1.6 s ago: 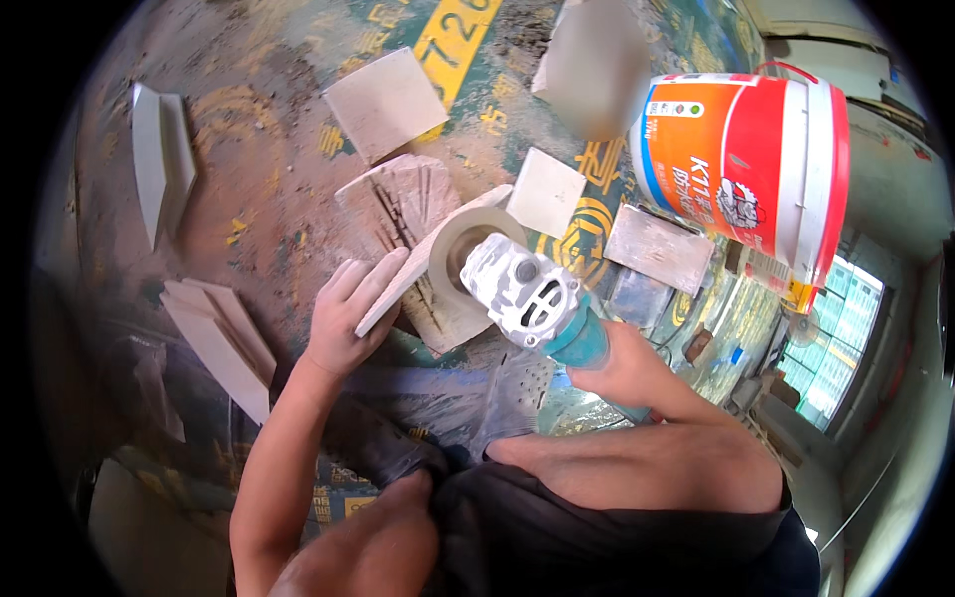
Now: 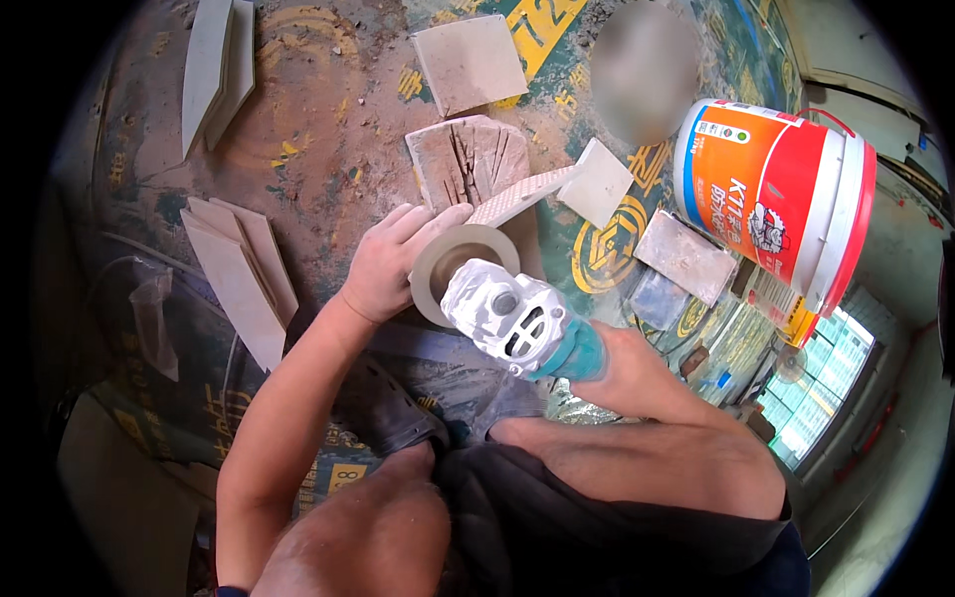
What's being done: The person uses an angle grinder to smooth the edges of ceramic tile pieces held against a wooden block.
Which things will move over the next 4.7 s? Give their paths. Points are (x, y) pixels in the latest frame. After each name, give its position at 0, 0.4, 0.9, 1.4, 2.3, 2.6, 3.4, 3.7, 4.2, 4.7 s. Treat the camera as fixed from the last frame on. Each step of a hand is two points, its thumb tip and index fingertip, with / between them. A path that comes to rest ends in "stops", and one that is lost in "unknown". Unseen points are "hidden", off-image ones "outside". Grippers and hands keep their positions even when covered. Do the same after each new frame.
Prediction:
teal and silver angle grinder: (518, 324) (534, 314) (550, 303) (575, 286) (558, 291) (572, 279) (588, 273) (569, 280) (595, 266) (557, 284)
left hand: (455, 268)/(465, 206) (450, 263)/(467, 210) (450, 260)/(467, 207) (441, 259)/(458, 209) (435, 257)/(452, 210) stops
right hand: (576, 382)/(576, 346) (579, 381)/(581, 346) (586, 378)/(584, 346) (595, 369)/(594, 345) (590, 370)/(587, 340) (593, 367)/(590, 342) (598, 360)/(599, 334) (593, 365)/(591, 338) (598, 356)/(596, 334) (589, 366)/(587, 341)

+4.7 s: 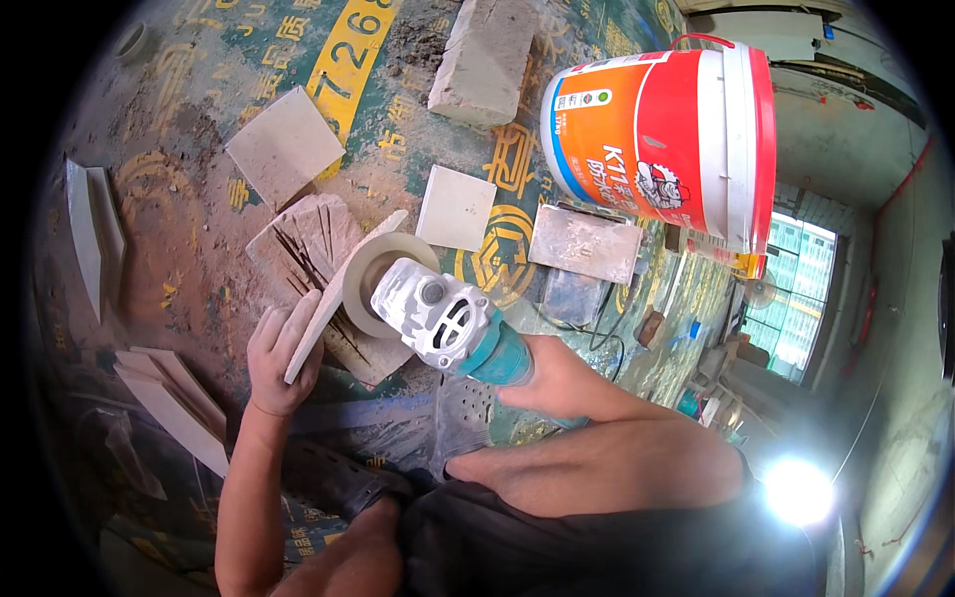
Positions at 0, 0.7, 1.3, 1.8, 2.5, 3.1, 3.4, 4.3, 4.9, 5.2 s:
teal and silver angle grinder: (445, 324) (485, 291) (437, 333) (441, 336) (465, 312) (482, 297) (478, 299) (437, 336) (475, 309) (431, 350)

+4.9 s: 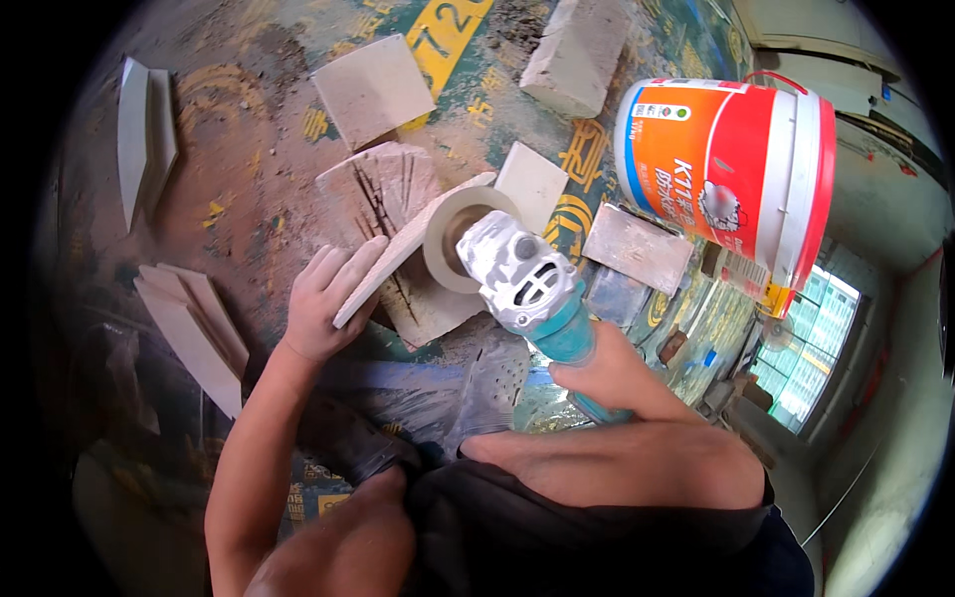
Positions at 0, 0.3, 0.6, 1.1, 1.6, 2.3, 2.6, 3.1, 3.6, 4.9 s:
teal and silver angle grinder: (533, 290) (481, 322) (475, 333) (475, 335) (457, 350) (492, 316) (471, 338) (563, 273) (604, 288) (571, 289)
white trapezoid tile piece: (401, 243) (403, 236) (405, 239) (409, 237) (413, 235) (403, 237) (410, 236) (404, 244) (372, 214) (371, 197)
left hand: (372, 289)/(380, 239) (373, 289)/(384, 237) (376, 289)/(384, 237) (380, 295)/(387, 236) (387, 298)/(387, 232) (381, 288)/(386, 235) (384, 290)/(388, 234) (379, 284)/(384, 234) (335, 247)/(344, 269) (308, 189)/(305, 197)
right hand: (551, 376)/(550, 350) (535, 391)/(536, 357) (532, 394)/(530, 359) (529, 399)/(528, 362) (526, 403)/(527, 361) (535, 393)/(534, 356) (527, 401)/(529, 365) (564, 359)/(567, 343) (580, 369)/(579, 360) (556, 369)/(559, 346)

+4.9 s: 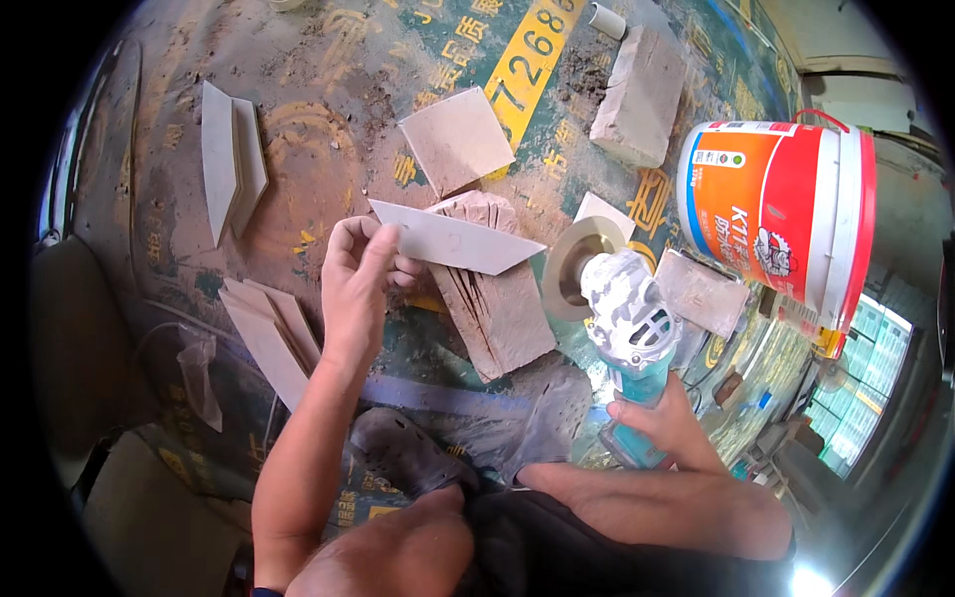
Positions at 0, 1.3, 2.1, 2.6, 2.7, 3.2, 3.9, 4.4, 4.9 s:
teal and silver angle grinder: (631, 331) (591, 350) (574, 354) (563, 345) (560, 346) (558, 362) (559, 335) (560, 336) (568, 323)
left hand: (395, 231)/(391, 237) (410, 228)/(428, 267) (415, 242)/(446, 275) (412, 239)/(452, 268) stops
right hand: (613, 405)/(617, 384) (592, 415)/(595, 392) (586, 420)/(586, 394) (576, 415)/(577, 393) (576, 416)/(576, 393) (578, 423)/(578, 399) (577, 408)/(579, 388) (578, 404)/(580, 386) (578, 401)/(582, 380)

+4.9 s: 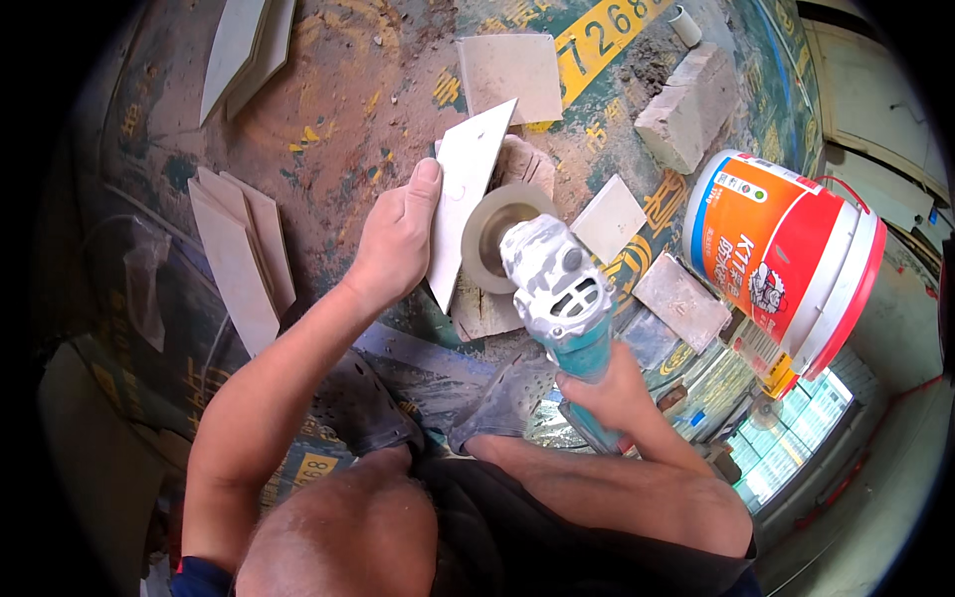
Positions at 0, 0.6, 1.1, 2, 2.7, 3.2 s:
teal and silver angle grinder: (564, 298) (559, 300) (557, 295) (544, 290) (610, 209) (597, 310)
white trapezoid tile piece: (461, 194) (460, 194) (460, 190) (458, 192) (455, 202) (462, 228)
left hand: (431, 166)/(458, 210) (430, 163)/(462, 201) (432, 161)/(466, 202) (427, 164)/(456, 213) (435, 177)/(435, 226) (449, 271)/(431, 265)
right hand: (559, 381)/(563, 360) (559, 380)/(561, 361) (559, 378)/(561, 356) (569, 374)/(570, 345) (608, 302)/(609, 297) (590, 391)/(587, 372)

